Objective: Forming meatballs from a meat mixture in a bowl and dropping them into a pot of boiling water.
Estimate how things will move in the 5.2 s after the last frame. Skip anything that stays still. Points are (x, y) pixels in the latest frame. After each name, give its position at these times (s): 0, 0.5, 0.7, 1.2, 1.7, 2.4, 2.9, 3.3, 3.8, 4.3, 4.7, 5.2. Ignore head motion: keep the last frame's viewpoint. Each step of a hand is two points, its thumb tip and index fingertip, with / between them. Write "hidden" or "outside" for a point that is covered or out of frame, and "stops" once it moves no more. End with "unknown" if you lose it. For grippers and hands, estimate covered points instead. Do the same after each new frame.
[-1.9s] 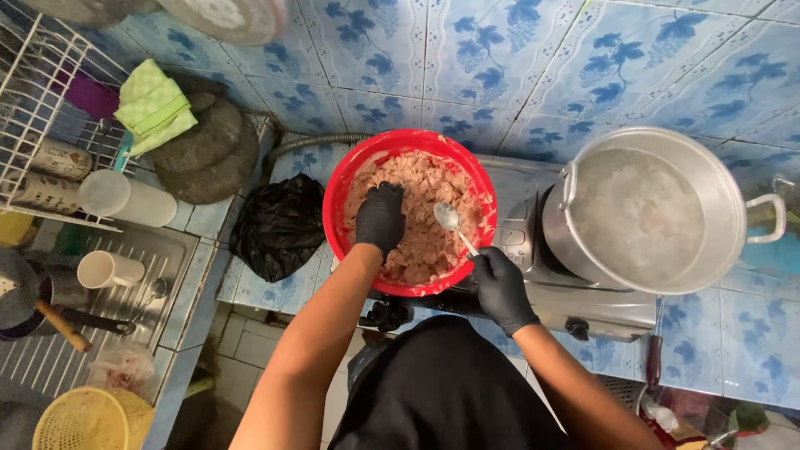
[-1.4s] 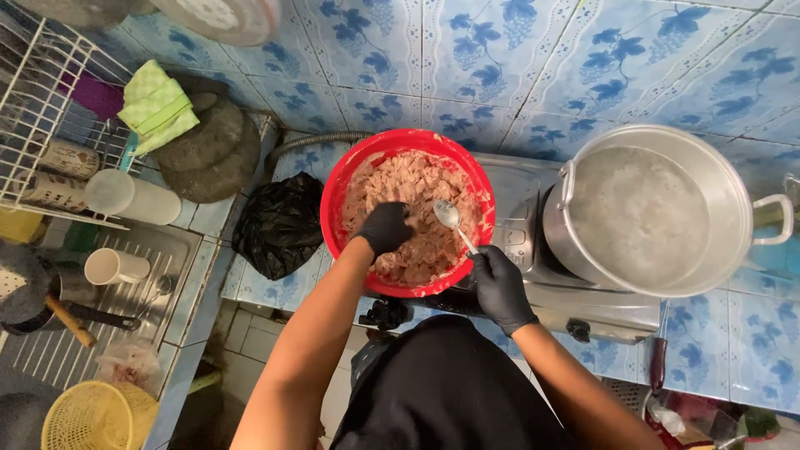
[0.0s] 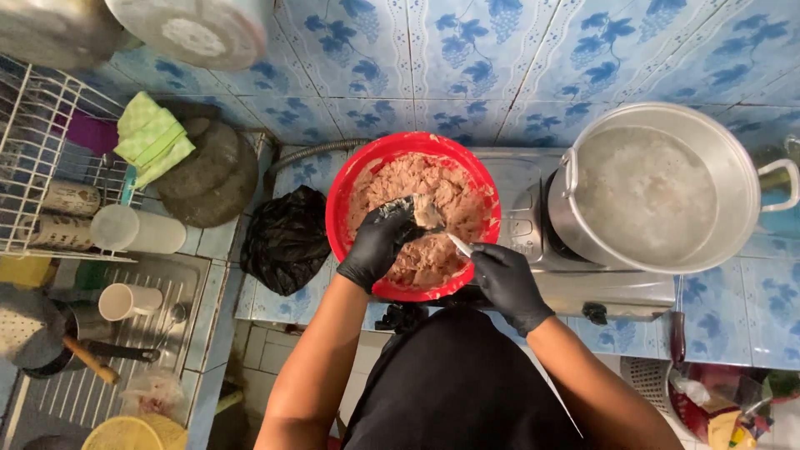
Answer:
metal spoon: (451, 239) (449, 241) (452, 236) (445, 241) (465, 262) (483, 241) (494, 235) (481, 229) (451, 249) (439, 247) (432, 243) (437, 226)
lump of pink meat mixture: (425, 211) (419, 218) (421, 217) (418, 213) (429, 222) (443, 226) (437, 222) (451, 223) (428, 223) (414, 224) (406, 227) (379, 233)
left hand: (412, 204)/(415, 201) (411, 213)/(407, 202) (410, 220)/(408, 207) (417, 227)/(413, 201) (428, 230)/(419, 203) (449, 235)/(435, 207) (438, 228)/(434, 211) (437, 206)/(455, 200) (407, 203)/(432, 197) (394, 200)/(415, 198) (388, 200)/(411, 200) (367, 206)/(382, 204)
right hand: (475, 254)/(469, 252) (471, 262)/(464, 262) (476, 261)/(471, 255) (473, 265)/(463, 251) (485, 270)/(478, 260) (516, 260)/(501, 249) (516, 263)/(510, 249) (501, 265)/(491, 239) (477, 276)/(465, 262) (467, 269)/(454, 258) (460, 269)/(445, 255) (460, 259)/(449, 239)

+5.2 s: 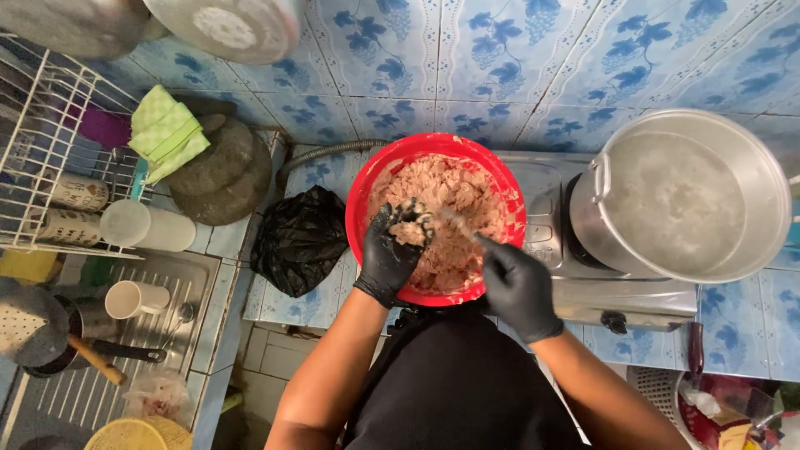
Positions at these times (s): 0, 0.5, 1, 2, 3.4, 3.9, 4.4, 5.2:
metal spoon: (464, 228) (453, 221) (458, 211) (432, 232) (448, 208) (455, 234) (500, 199) (464, 239)
lump of pink meat mixture: (408, 233) (394, 230) (387, 225) (379, 223) (363, 214) (428, 230) (408, 220) (425, 220)
left hand: (395, 204)/(412, 203) (369, 201)/(374, 233) (362, 200)/(386, 196) (327, 204)/(371, 195) (322, 198)/(350, 192) (401, 199)/(429, 227) (389, 196)/(413, 197) (413, 204)/(441, 199)
right hand: (487, 262)/(476, 241) (459, 242)/(457, 230) (470, 237)/(467, 218) (449, 247)/(440, 233) (469, 220)/(460, 214) (476, 238)/(471, 237) (521, 221)/(517, 213) (487, 250)/(484, 245)

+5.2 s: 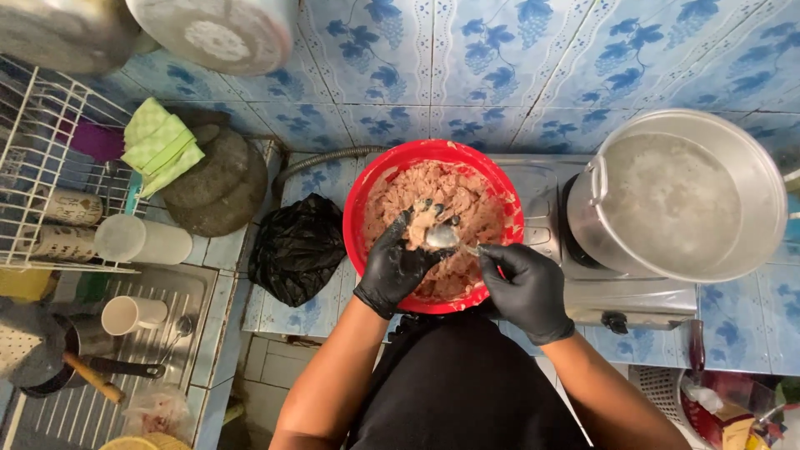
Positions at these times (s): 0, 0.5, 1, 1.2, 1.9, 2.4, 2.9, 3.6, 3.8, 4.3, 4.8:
metal spoon: (461, 245) (460, 247) (463, 252) (466, 244) (479, 254) (469, 260) (472, 250) (460, 246) (467, 227) (444, 251) (452, 243)
lump of pink meat mixture: (421, 226) (421, 229) (423, 224) (425, 224) (413, 225) (416, 226) (417, 230) (417, 244) (424, 239) (415, 251) (422, 254)
left hand: (409, 211)/(437, 205) (408, 201)/(423, 208) (409, 201)/(434, 199) (416, 205)/(436, 209) (390, 200)/(433, 193) (389, 207)/(420, 200) (390, 208)/(421, 203) (403, 216)/(416, 218) (400, 211)/(426, 210) (393, 201)/(432, 200) (382, 197)/(431, 195)
right hand: (485, 256)/(481, 251) (481, 259)/(481, 253) (483, 258)/(482, 253) (489, 255)/(486, 250) (497, 263)/(488, 260) (498, 271)/(485, 267) (498, 260)/(488, 254) (482, 265)/(479, 260) (491, 259)/(480, 243) (467, 277)/(455, 273) (479, 270)/(463, 257)

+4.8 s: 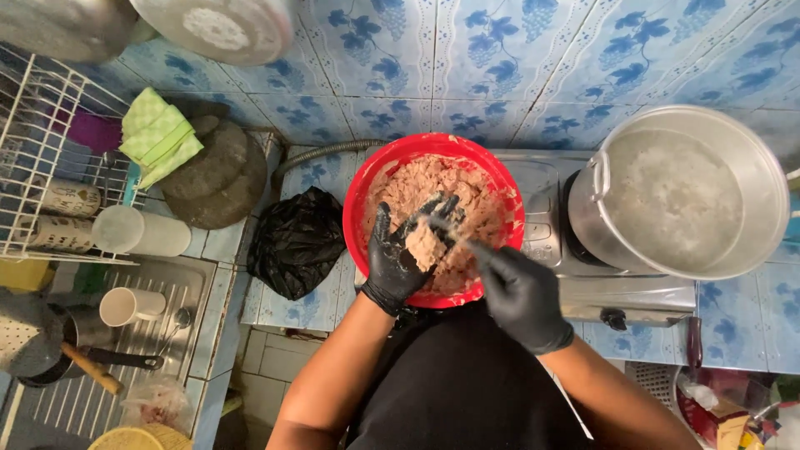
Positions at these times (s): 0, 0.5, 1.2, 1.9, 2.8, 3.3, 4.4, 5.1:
metal spoon: (455, 236) (448, 254) (455, 249) (443, 260) (457, 252) (464, 244) (445, 227) (443, 229)
lump of pink meat mixture: (425, 246) (421, 231) (421, 231) (415, 246) (429, 250) (417, 243) (376, 236) (365, 226)
left hand: (385, 188)/(435, 188) (387, 194)/(437, 187) (408, 191)/(445, 207) (371, 220)/(425, 201) (413, 207)/(444, 223) (407, 204)/(432, 215) (353, 219)/(377, 213) (322, 209)/(369, 186)
right hand: (482, 264)/(466, 251) (472, 270)/(459, 256) (482, 271)/(470, 256) (469, 283)/(457, 268) (486, 260)/(479, 255) (491, 251)/(486, 247) (458, 240)/(461, 242) (463, 236)/(458, 231)

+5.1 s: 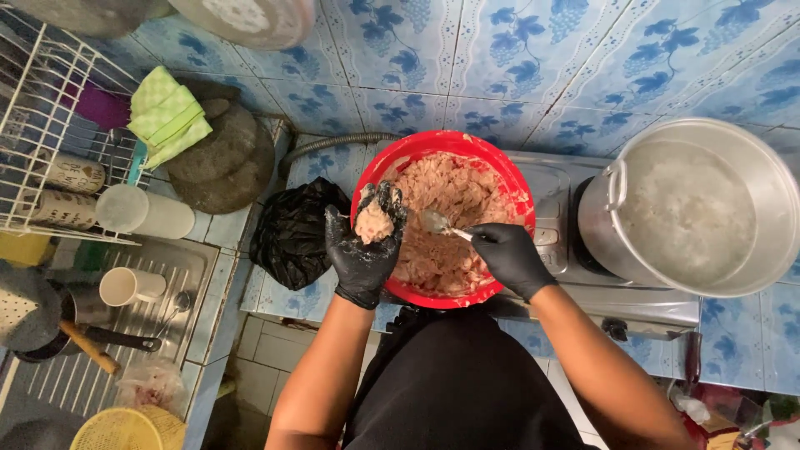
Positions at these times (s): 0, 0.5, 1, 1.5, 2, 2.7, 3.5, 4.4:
metal spoon: (452, 230) (481, 223) (465, 252) (500, 251) (478, 243) (450, 253) (458, 265) (469, 258)
lump of pink meat mixture: (374, 222) (397, 219) (435, 235) (423, 236) (423, 234) (417, 244) (438, 242) (435, 238)
left hand: (331, 203)/(380, 182) (360, 195)/(405, 178) (421, 210)/(438, 207) (412, 210)/(433, 205) (406, 212)/(427, 210) (378, 194)/(436, 187) (408, 201)/(420, 175) (426, 179)/(440, 201)
right hand: (472, 238)/(467, 233) (509, 256)/(499, 239) (494, 269)/(486, 260) (533, 270)/(521, 259) (512, 262)/(504, 251) (478, 285)/(466, 271) (483, 288)/(468, 272) (506, 297)/(493, 279)

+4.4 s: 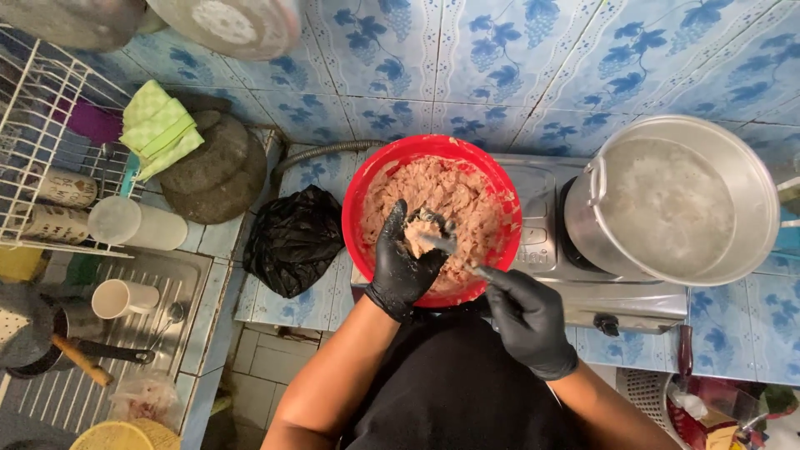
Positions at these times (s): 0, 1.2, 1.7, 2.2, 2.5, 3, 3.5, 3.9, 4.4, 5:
metal spoon: (456, 254) (449, 266) (448, 262) (464, 248) (471, 241) (465, 260) (495, 233) (455, 229) (442, 227) (438, 237)
lump of pink meat mixture: (422, 235) (425, 241) (423, 243) (425, 244) (425, 247) (424, 255) (413, 249) (379, 238) (378, 235) (371, 234)
left hand: (410, 176)/(426, 200) (382, 209)/(438, 188) (384, 208)/(435, 188) (376, 209)/(430, 183) (364, 212)/(422, 180) (377, 208)/(443, 186) (361, 195)/(428, 183) (318, 188)/(380, 178) (307, 200)/(380, 178) (307, 198)/(373, 177)
right hand: (493, 290)/(479, 272) (483, 300)/(470, 279) (485, 301)/(472, 278) (491, 290)/(481, 264) (499, 282)/(488, 258) (497, 295)/(486, 275) (525, 266)/(512, 246) (467, 246)/(462, 237) (447, 245)/(446, 230) (450, 249)/(444, 239)

